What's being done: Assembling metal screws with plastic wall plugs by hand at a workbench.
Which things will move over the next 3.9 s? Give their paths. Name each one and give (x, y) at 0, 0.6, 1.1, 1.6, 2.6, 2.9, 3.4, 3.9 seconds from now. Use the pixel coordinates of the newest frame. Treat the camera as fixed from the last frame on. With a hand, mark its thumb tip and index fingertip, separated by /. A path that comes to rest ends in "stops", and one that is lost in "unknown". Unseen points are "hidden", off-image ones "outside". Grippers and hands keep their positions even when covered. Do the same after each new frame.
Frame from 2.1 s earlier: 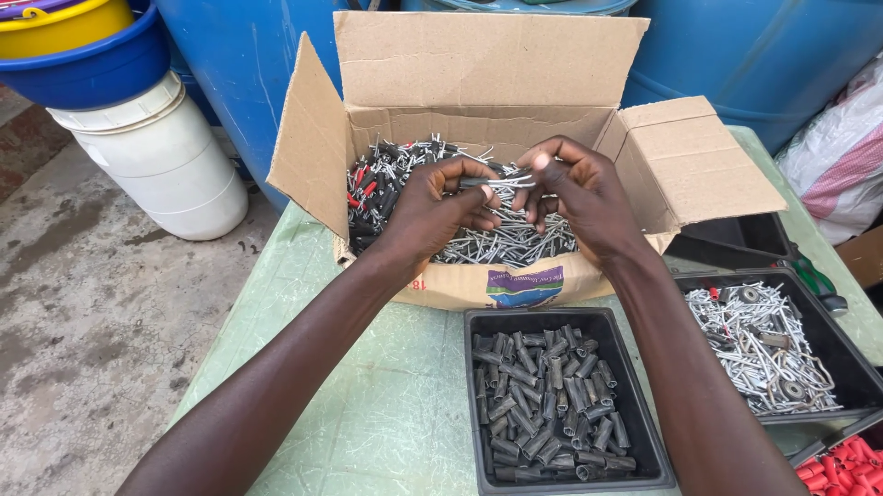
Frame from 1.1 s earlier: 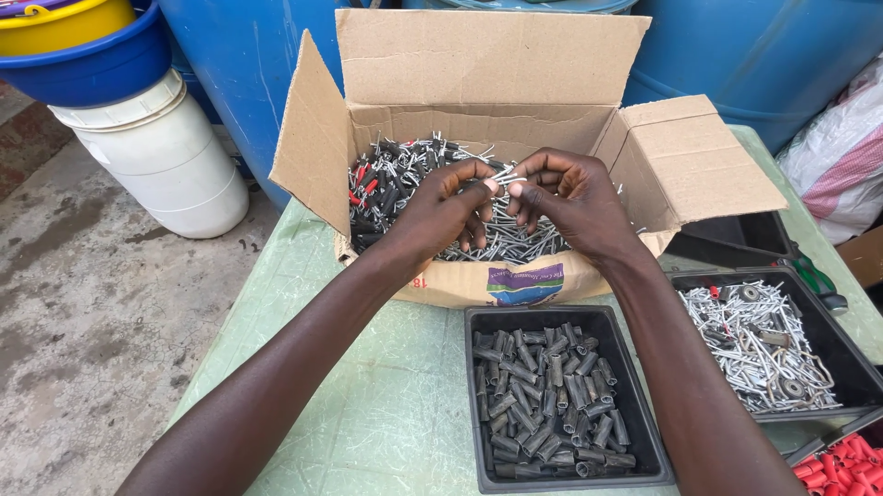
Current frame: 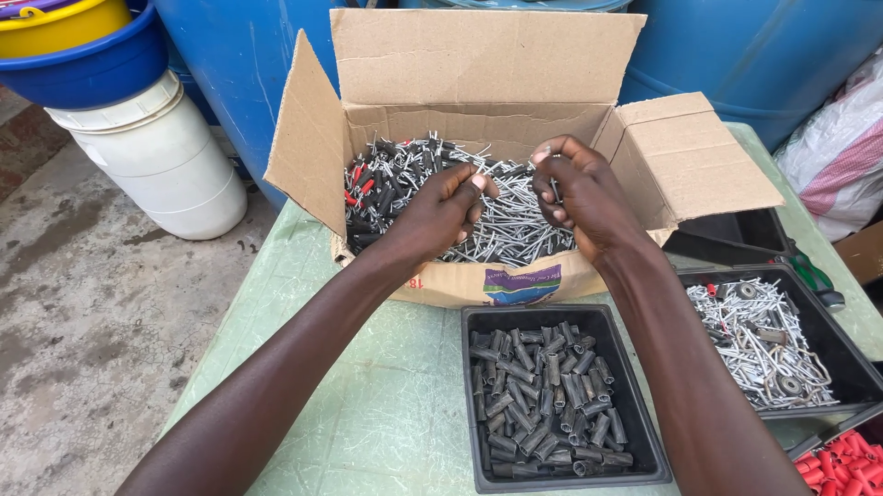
black plastic wall plug: hidden hidden (491, 193) (573, 176) hidden hidden hidden (496, 186)
small bunch of silver screws: (553, 187) (560, 171) (530, 188) (582, 172) (589, 120) hidden hidden hidden
left hand: (476, 180)/(499, 190) (481, 194)/(503, 198) (489, 200)/(512, 204) (485, 197)/(505, 206) (477, 186)/(491, 184) (484, 190)/(492, 184) (481, 189)/(485, 179) (484, 187)/(489, 152)
right hand: (538, 166)/(536, 157) (562, 151)/(553, 151) (497, 184)/(497, 183) (593, 151)/(580, 153) (583, 138)/(570, 134) (547, 161)/(543, 147) (576, 189)/(571, 189) (498, 211)/(481, 169)

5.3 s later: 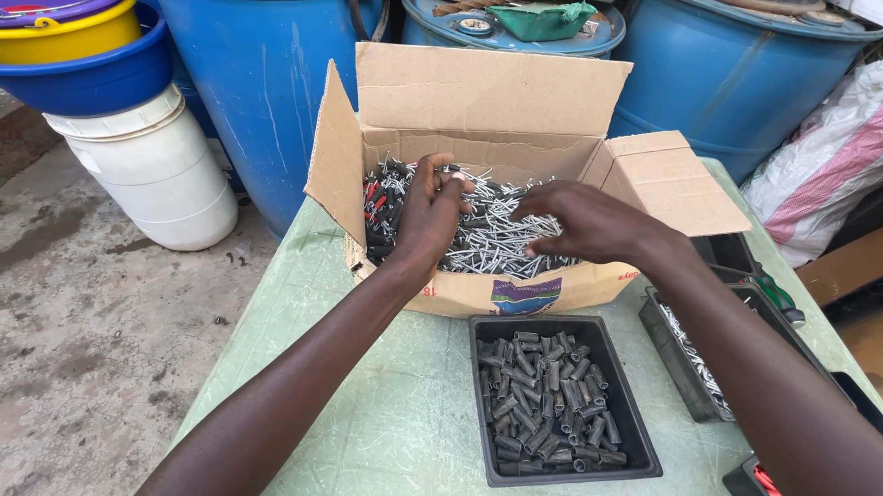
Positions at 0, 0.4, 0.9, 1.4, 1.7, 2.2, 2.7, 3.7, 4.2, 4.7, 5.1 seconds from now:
left hand: (455, 183)/(454, 158) (458, 186)/(457, 162) (466, 187)/(460, 163) (452, 178)/(439, 150) (454, 179)/(443, 151) (457, 182)/(448, 152) (527, 292)/(544, 237) (447, 298)/(483, 261) (454, 300)/(482, 257) (369, 123)/(372, 104) (397, 126)/(392, 105)
right hand: (532, 247)/(514, 223) (531, 235)/(514, 231) (532, 235)/(526, 226) (528, 208)/(525, 202) (497, 212)/(491, 208) (516, 235)/(495, 220) (585, 309)/(564, 261) (575, 301)/(560, 251) (580, 293)/(565, 250) (414, 161)/(407, 154) (405, 169)/(408, 162)

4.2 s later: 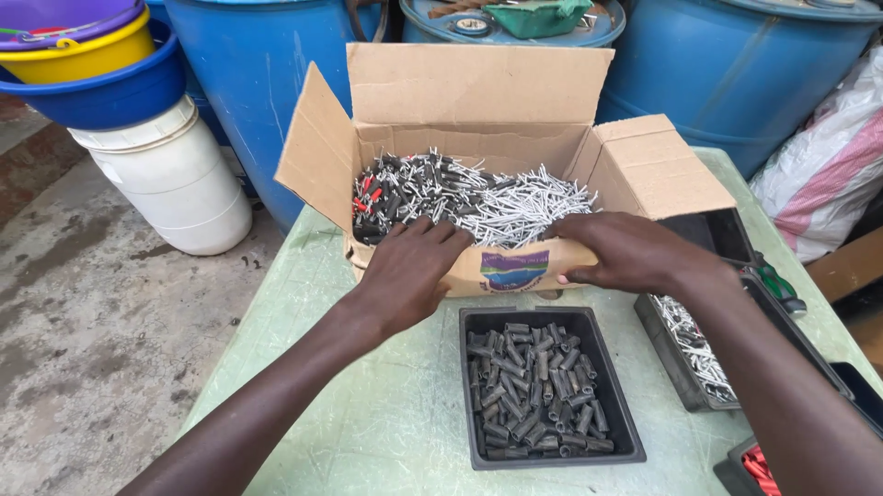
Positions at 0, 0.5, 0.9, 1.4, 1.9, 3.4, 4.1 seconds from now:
small bunch of silver screws: hidden hidden hidden hidden (489, 156) (498, 170) (523, 165)
left hand: (442, 287)/(468, 244) (356, 120)/(360, 102) (385, 122)/(382, 102) (461, 167)/(470, 150) (475, 167)/(481, 159) (486, 186)/(489, 182) (482, 189)/(486, 185)
right hand: (563, 277)/(549, 236) (405, 155)/(398, 149) (400, 165)/(403, 158) (483, 176)/(477, 173) (494, 167)/(488, 160) (506, 172)/(502, 171) (529, 160)/(524, 164)

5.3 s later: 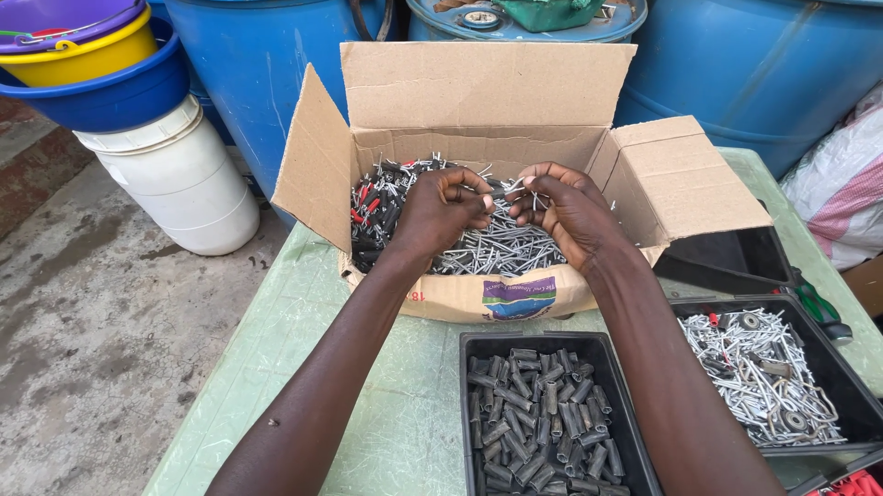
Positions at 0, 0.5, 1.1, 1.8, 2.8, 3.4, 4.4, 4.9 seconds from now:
black plastic wall plug: (494, 194) (495, 192) (496, 192) (537, 202) hidden hidden (521, 295) hidden
small bunch of silver screws: (533, 197) (522, 198) (523, 199) (539, 197) (548, 192) (579, 170) hidden hidden
left hand: (490, 205)/(493, 193) (484, 199)/(486, 189) (488, 200)/(492, 196) (489, 200)/(494, 194) (486, 197)/(489, 183) (486, 195)/(494, 184) (475, 200)/(481, 174) (452, 177)/(445, 153)
right hand: (523, 185)/(517, 181) (512, 196)/(504, 190) (520, 181)/(501, 181) (539, 180)/(524, 180) (546, 184)/(536, 167) (583, 178)/(567, 171) (535, 290)/(515, 295) (546, 412)/(523, 387)

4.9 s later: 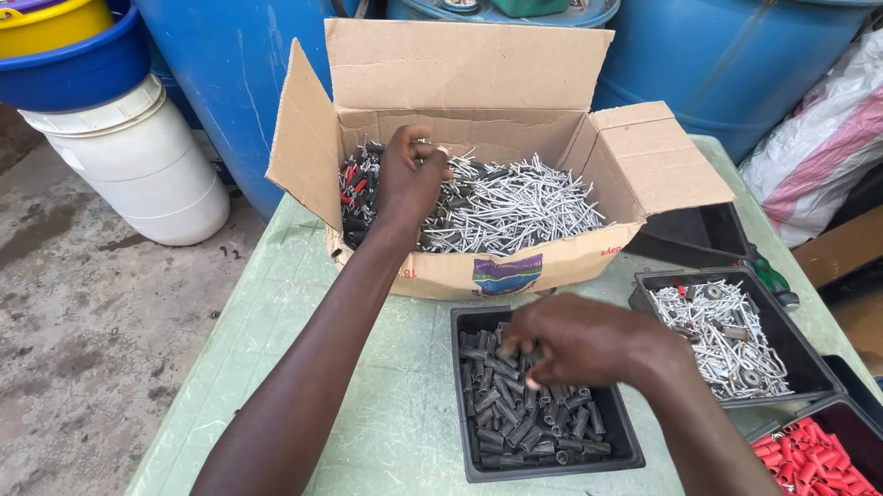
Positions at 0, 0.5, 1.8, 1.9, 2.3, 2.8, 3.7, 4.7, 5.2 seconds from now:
left hand: (439, 156)/(430, 132) (393, 135)/(391, 119) (405, 134)/(401, 116) (404, 135)/(400, 115) (408, 138)/(413, 116) (450, 159)/(463, 151) (425, 141)/(446, 148) (444, 147)/(454, 148) (414, 138)/(426, 132)
right hand: (534, 376)/(511, 355) (512, 245)/(489, 242) (464, 198)/(447, 196) (453, 199)/(439, 198) (450, 203)/(441, 203) (461, 166)/(455, 156) (482, 157)/(473, 153) (456, 183)/(449, 180) (454, 200)/(442, 193)

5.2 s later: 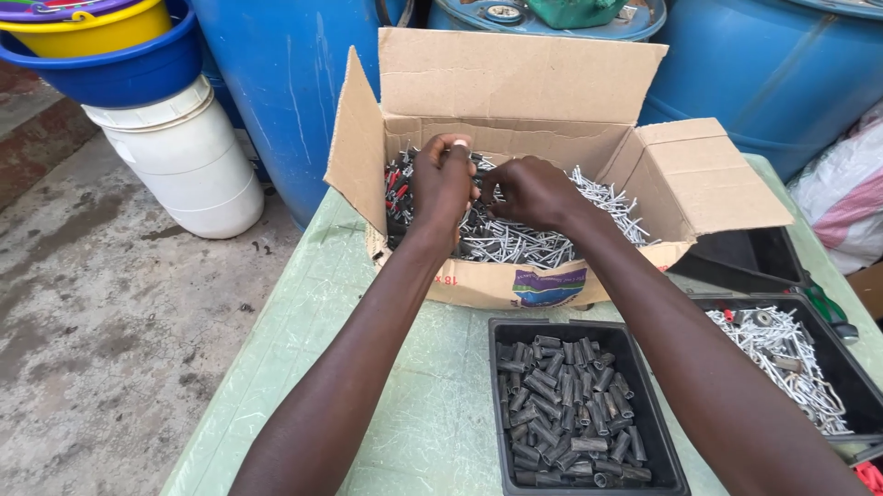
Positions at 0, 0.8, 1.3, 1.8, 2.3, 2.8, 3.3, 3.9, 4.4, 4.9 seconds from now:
black plastic wall plug: hidden (500, 159) (474, 164) (477, 160) (478, 158) (535, 194) (531, 189) (575, 203) hidden hidden
left hand: (461, 149)/(473, 143) (492, 153)/(500, 166) (452, 149)/(463, 149) (449, 150)/(459, 142) (464, 156)/(484, 154) (510, 171)/(521, 165) (470, 158)/(468, 125) (566, 196)/(525, 118) (532, 222)/(550, 203) (530, 211)/(547, 206)
right hand: (494, 211)/(482, 203) (505, 167)/(500, 158) (485, 168)/(483, 157) (500, 161)/(494, 159) (530, 144)/(521, 147) (525, 175)/(522, 171) (526, 170)/(516, 162) (563, 184)/(554, 178) (580, 208)/(568, 200) (549, 268)/(554, 270)

